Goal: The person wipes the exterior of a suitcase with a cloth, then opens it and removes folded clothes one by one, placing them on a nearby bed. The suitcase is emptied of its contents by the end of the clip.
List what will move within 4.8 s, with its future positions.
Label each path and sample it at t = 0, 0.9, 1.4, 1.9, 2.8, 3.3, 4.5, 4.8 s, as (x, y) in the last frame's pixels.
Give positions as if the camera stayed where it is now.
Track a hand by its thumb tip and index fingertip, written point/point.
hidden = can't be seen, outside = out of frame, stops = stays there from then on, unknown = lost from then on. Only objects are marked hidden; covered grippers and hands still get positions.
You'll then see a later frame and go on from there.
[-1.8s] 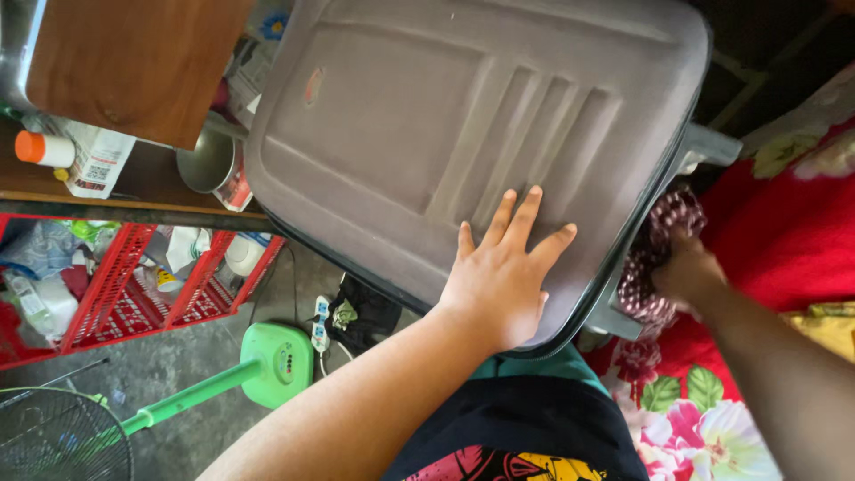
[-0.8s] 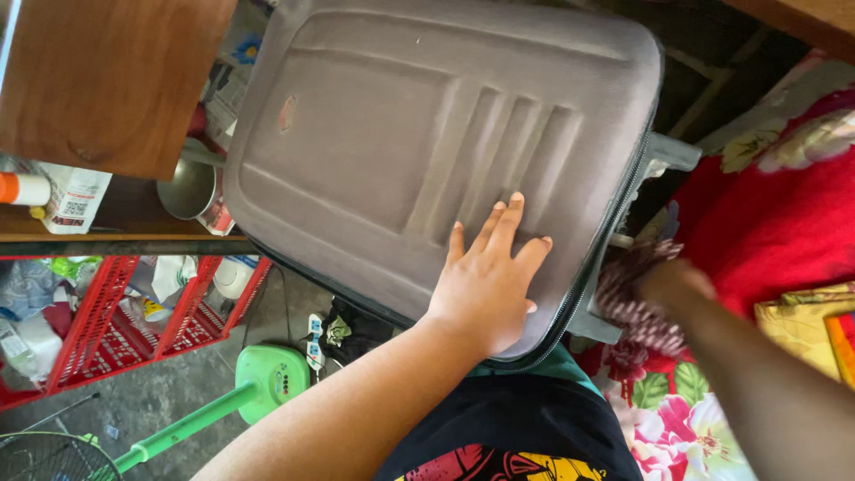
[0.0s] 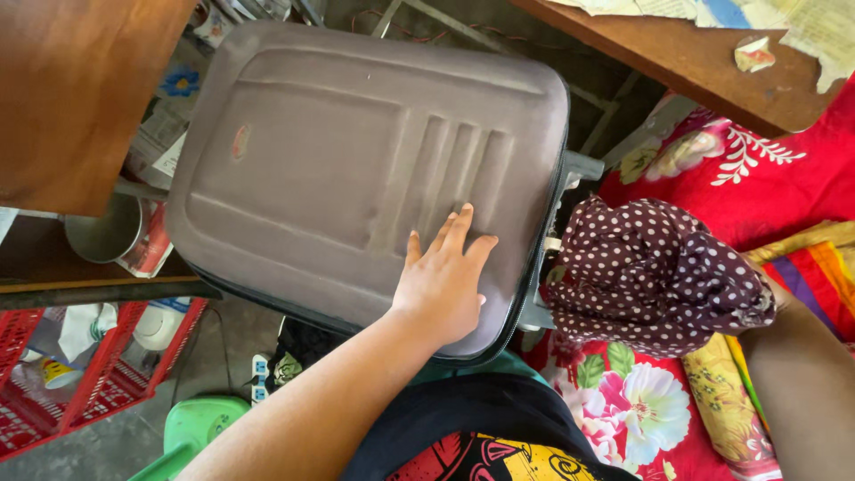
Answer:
grey-brown suitcase: (367, 187) (353, 162) (353, 162) (353, 162) (353, 162) (353, 162) (353, 162) (347, 147)
maroon polka-dot cloth: (651, 277) (487, 197) (413, 257) (292, 334) (349, 286) (303, 327) (326, 263) (153, 226)
left hand: (478, 300)/(490, 237) (493, 296)/(464, 264) (315, 339)/(326, 333) (297, 362)/(306, 349) (218, 326)/(252, 319) (248, 297)/(269, 278) (250, 248)/(254, 249) (213, 264)/(219, 245)
right hand: (652, 240)/(633, 245) (509, 222)/(506, 181) (425, 286)/(424, 234) (308, 362)/(307, 308) (347, 304)/(372, 265) (342, 343)/(320, 312) (325, 257)/(338, 220) (175, 267)/(155, 239)

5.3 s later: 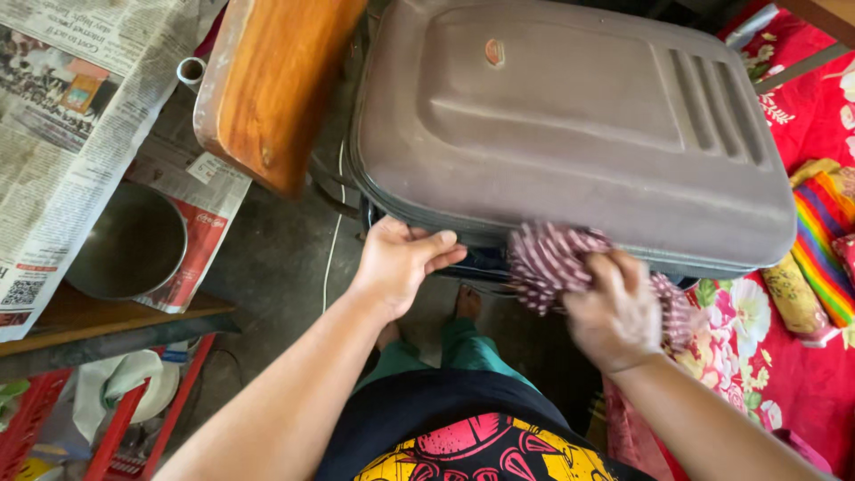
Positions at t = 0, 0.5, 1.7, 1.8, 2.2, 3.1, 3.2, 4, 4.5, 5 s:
grey-brown suitcase: (568, 147) (576, 154) (571, 151) (567, 156) (569, 139) (537, 128) (533, 123) (526, 153) (524, 150) (564, 143)
maroon polka-dot cloth: (568, 267) (677, 318) (658, 357) (662, 349) (701, 199) (755, 136) (754, 134) (807, 65) (797, 32) (820, 102)
left hand: (452, 236)/(452, 218) (455, 206)/(457, 196) (474, 182)/(471, 160) (478, 164)/(476, 143) outside (488, 281)/(477, 261) (460, 304)/(455, 284) (402, 289)/(400, 294) (498, 218)/(501, 211) outside
right hand: (573, 303)/(574, 296) (757, 301)/(760, 274) (676, 337)/(665, 303) (682, 319)/(669, 287) (739, 178)/(740, 129) outside outside outside outside outside/(818, 23)

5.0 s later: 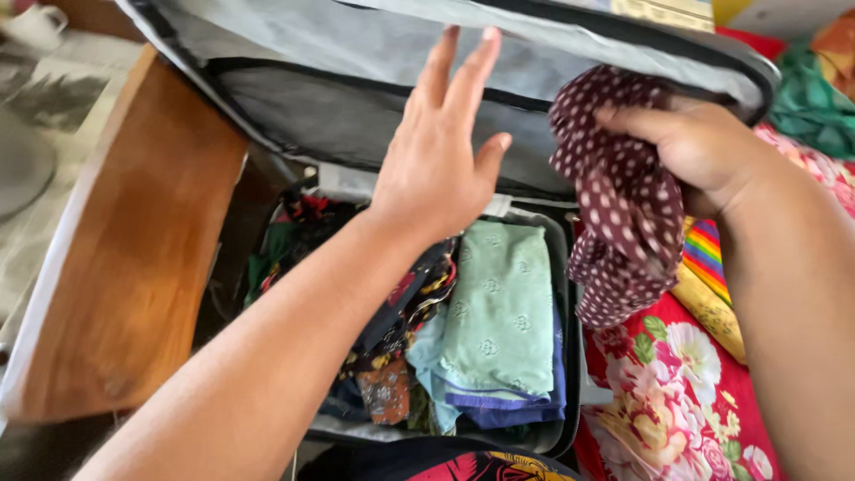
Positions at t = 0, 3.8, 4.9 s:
grey-brown suitcase: (461, 234) (482, 193) hidden
maroon polka-dot cloth: (621, 194) (608, 49) hidden
left hand: (500, 144)/(488, 31) (492, 61)/outside (424, 396)/(425, 383)
right hand: (610, 120)/(596, 122) outside unknown

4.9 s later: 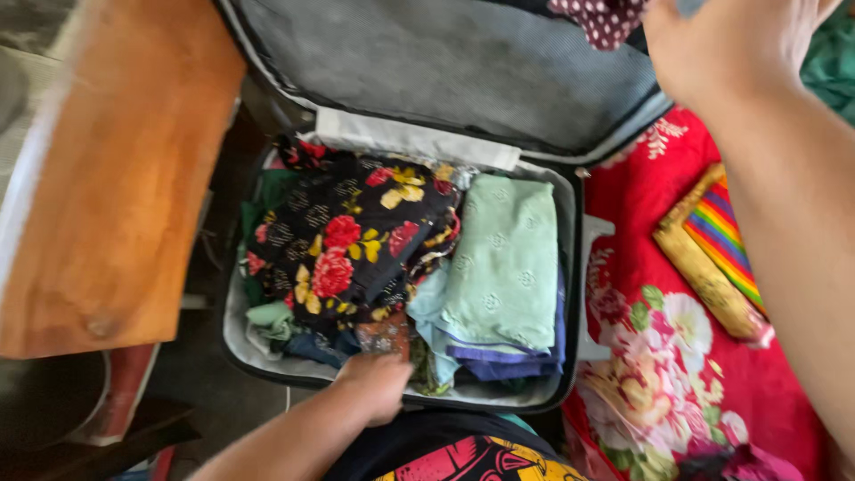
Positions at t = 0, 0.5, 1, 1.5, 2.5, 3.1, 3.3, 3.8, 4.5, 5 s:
grey-brown suitcase: hidden (419, 212) (417, 211) (413, 209) (435, 192) (435, 190) (438, 197) (446, 196) (428, 187) (433, 201)
maroon polka-dot cloth: hidden hidden hidden outside (630, 6) (630, 7) outside outside (625, 10) (612, 18)
left hand: (397, 394)/(399, 380) (376, 397)/(376, 400) (376, 380)/(373, 374) (255, 233)/(251, 221) (165, 208)/(93, 146) (167, 226)/(103, 159) (166, 232)/(102, 165) (160, 239)/(93, 171) (143, 219)/(53, 155) (304, 239)/(297, 185)

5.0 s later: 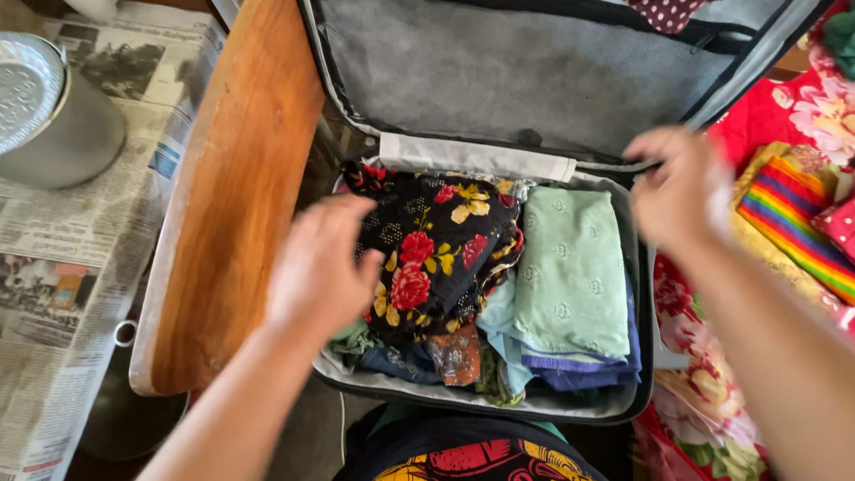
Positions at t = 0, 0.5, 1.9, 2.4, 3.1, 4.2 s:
folded mint green garment: (572, 274) (572, 274) (599, 321) (584, 317) (535, 310) (834, 344)
folded navy blue garment: (588, 381) (588, 381) hidden hidden (577, 291) (697, 421)
left hand: (372, 254)/(364, 203) (451, 328)/(452, 280) (511, 313)/(509, 319) (528, 316)/(526, 306) (488, 312)/(482, 298) (653, 314)/(615, 296)
right hand: (653, 180)/(647, 155) (594, 308)/(627, 306) (580, 356)/(568, 335) (604, 334)/(580, 335) (567, 337)/(586, 317) (852, 408)/(816, 386)

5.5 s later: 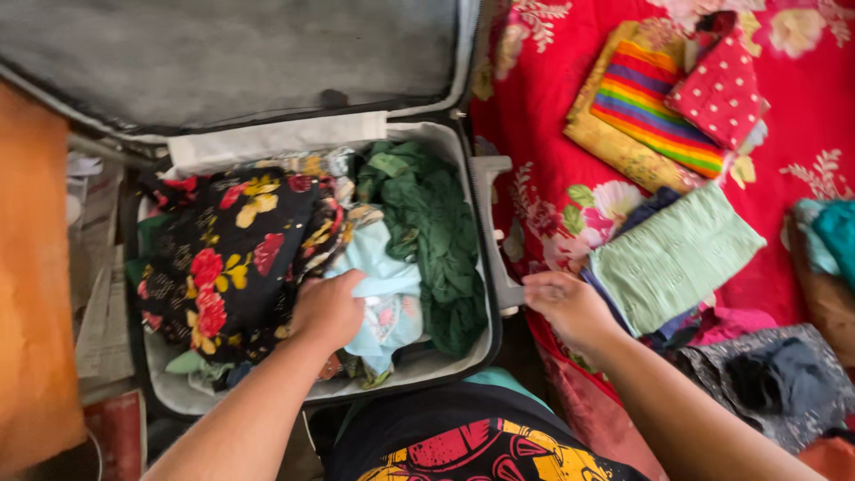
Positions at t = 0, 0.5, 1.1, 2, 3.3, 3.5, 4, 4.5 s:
black floral garment: (234, 261) (234, 261) (234, 261) (259, 242) (483, 353) (553, 298) (764, 266) (748, 244)
black studded garment: hidden hidden (227, 188) (462, 230) (610, 248) (703, 259) outside (843, 236)
left hand: (364, 303)/(365, 282) (302, 289)/(233, 223) (197, 230)/(182, 186) (279, 276)/(248, 248) (548, 219)/(579, 242) (608, 221)/(609, 244) (609, 232)/(596, 236) (556, 233)/(549, 233)
right hand: (532, 299)/(528, 286) (468, 303)/(463, 290) (421, 257)/(429, 232) (496, 247)/(475, 245) (653, 300)/(610, 285) (744, 301)/(698, 280) outside (825, 287)/(819, 295)

